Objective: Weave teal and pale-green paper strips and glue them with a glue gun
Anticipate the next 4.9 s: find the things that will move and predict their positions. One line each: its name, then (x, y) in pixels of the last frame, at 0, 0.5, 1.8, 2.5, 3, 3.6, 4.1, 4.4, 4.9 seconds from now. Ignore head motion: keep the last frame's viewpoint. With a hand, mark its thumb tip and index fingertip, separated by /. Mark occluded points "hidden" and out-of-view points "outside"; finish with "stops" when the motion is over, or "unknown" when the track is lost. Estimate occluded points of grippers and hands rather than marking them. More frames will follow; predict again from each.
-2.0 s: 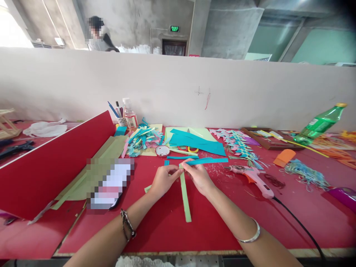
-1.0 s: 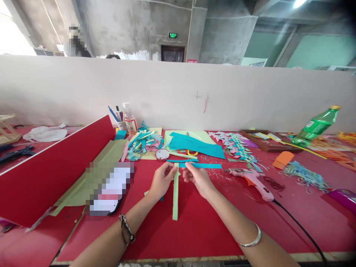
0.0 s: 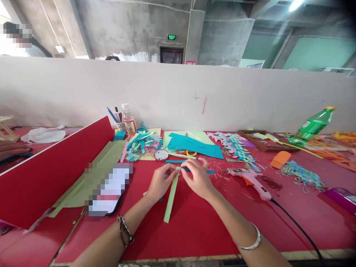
woven bunch of teal and pale-green paper strips: (177, 174) (176, 175) (170, 170) (163, 165) (157, 164) (162, 165) (165, 168) (163, 168) (168, 170)
pale-green paper strip: (145, 194) (145, 194) (145, 194) (145, 194) (145, 194) (175, 174) (178, 175) (180, 175) (190, 145)
left hand: (178, 171)/(177, 174) (178, 171)/(178, 174) (172, 164)/(175, 166) (161, 156)/(163, 162) (157, 155)/(156, 161) (160, 156)/(160, 161) (164, 160)/(164, 165) (164, 160)/(163, 164) (171, 165)/(169, 170)

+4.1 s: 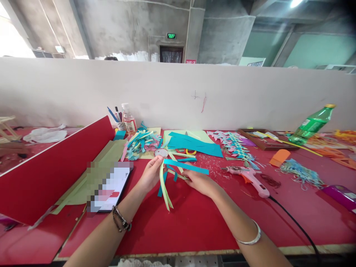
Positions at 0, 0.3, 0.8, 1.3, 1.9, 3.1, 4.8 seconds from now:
woven bunch of teal and pale-green paper strips: (164, 166) (163, 166) (168, 168) (170, 180) (171, 183) (174, 171) (149, 152)
pale-green paper strip: (178, 173) (180, 173) (187, 142) (182, 152) (178, 163) (177, 170) (135, 162)
left hand: (164, 158)/(163, 163) (163, 158)/(162, 163) (170, 163)/(169, 168) (177, 174)/(178, 176) (177, 176)/(178, 177) (174, 170)/(173, 172) (144, 149)/(147, 155)

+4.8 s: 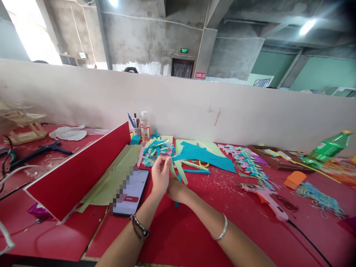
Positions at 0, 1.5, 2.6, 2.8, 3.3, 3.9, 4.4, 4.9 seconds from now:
woven bunch of teal and pale-green paper strips: (173, 161) (186, 175) (193, 178) (193, 178) (193, 179) (191, 177) (186, 174) (185, 185)
pale-green paper strip: (181, 173) (194, 196) (202, 201) (202, 201) (205, 200) (205, 193) (204, 198) (189, 224)
left hand: (169, 157)/(170, 163) (185, 168)/(184, 174) (191, 174)/(191, 176) (192, 175)/(191, 177) (192, 175)/(191, 179) (191, 174)/(189, 182) (185, 169)/(183, 177) (187, 181)/(182, 190)
right hand: (161, 186)/(154, 185) (189, 180)/(190, 190) (197, 174)/(194, 177) (196, 174)/(193, 175) (197, 174)/(198, 180) (203, 171)/(197, 176) (199, 177)/(195, 177) (197, 178)/(193, 176)

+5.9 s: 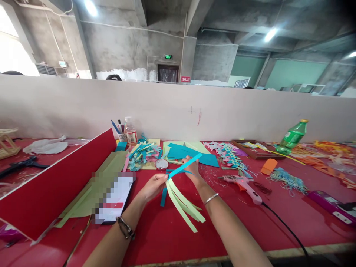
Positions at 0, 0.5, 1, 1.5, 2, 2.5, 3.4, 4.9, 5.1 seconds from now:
woven bunch of teal and pale-green paper strips: (170, 181) (168, 179) (164, 175) (173, 178) (177, 183) (177, 187) (176, 185) (174, 177) (173, 178)
pale-green paper strip: (187, 202) (186, 199) (182, 197) (189, 194) hidden hidden hidden (186, 194) (185, 195)
pale-green paper strip: (176, 162) (184, 157) (182, 168) (191, 164) (193, 187) (183, 200) (182, 200) (206, 156) (205, 156)
left hand: (169, 177)/(169, 184) (168, 174)/(170, 181) (162, 170)/(169, 171) (173, 175)/(173, 180) (178, 181)/(178, 189) (179, 182)/(178, 190) (175, 181)/(177, 186) (171, 174)/(173, 179) (171, 174)/(172, 178)
right hand: (185, 163)/(183, 165) (185, 153)/(186, 157) (185, 153)/(188, 156) (185, 166)/(186, 167) (187, 166)/(182, 173) (181, 177)/(182, 179) (176, 179)/(177, 180) (211, 152)/(211, 152) (210, 153)/(210, 153)

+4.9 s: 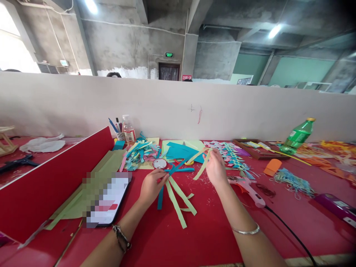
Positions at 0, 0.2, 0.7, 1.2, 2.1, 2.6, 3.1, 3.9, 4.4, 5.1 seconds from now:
pale-green paper strip: (183, 196) (183, 196) (183, 198) (183, 197) (176, 181) (177, 186) (178, 190) (174, 189) (174, 186) (182, 196)
pale-green paper strip: (204, 156) (204, 155) (200, 157) (195, 162) (182, 215) (182, 215) (182, 215) (182, 215) (183, 201) (198, 172)
right hand: (210, 151)/(210, 152) (209, 153)/(209, 152) (203, 154)/(201, 154) (194, 159)/(194, 159) (193, 164)/(186, 156) (136, 180)/(121, 179) (145, 161)/(133, 156) (187, 200)/(178, 195) (185, 199)/(176, 199) (196, 163)/(189, 165)

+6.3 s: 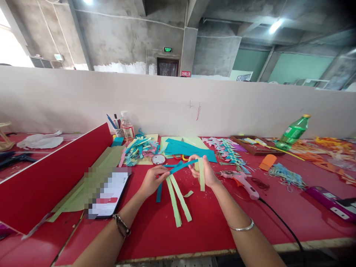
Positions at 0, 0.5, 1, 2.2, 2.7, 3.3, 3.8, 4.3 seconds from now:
pale-green paper strip: (181, 198) (182, 196) (181, 192) (184, 190) (185, 194) (185, 189) (184, 189) (187, 200)
pale-green paper strip: (201, 171) (188, 173) (185, 173) (179, 178) (185, 187) (181, 181) (181, 180) (189, 193)
right hand: (203, 155)/(190, 162) (188, 165)/(184, 156) (182, 168)/(181, 159) (175, 171)/(174, 178) (173, 171)/(174, 176) (174, 172)/(173, 174) (174, 171)/(173, 177) (175, 170)/(178, 177)

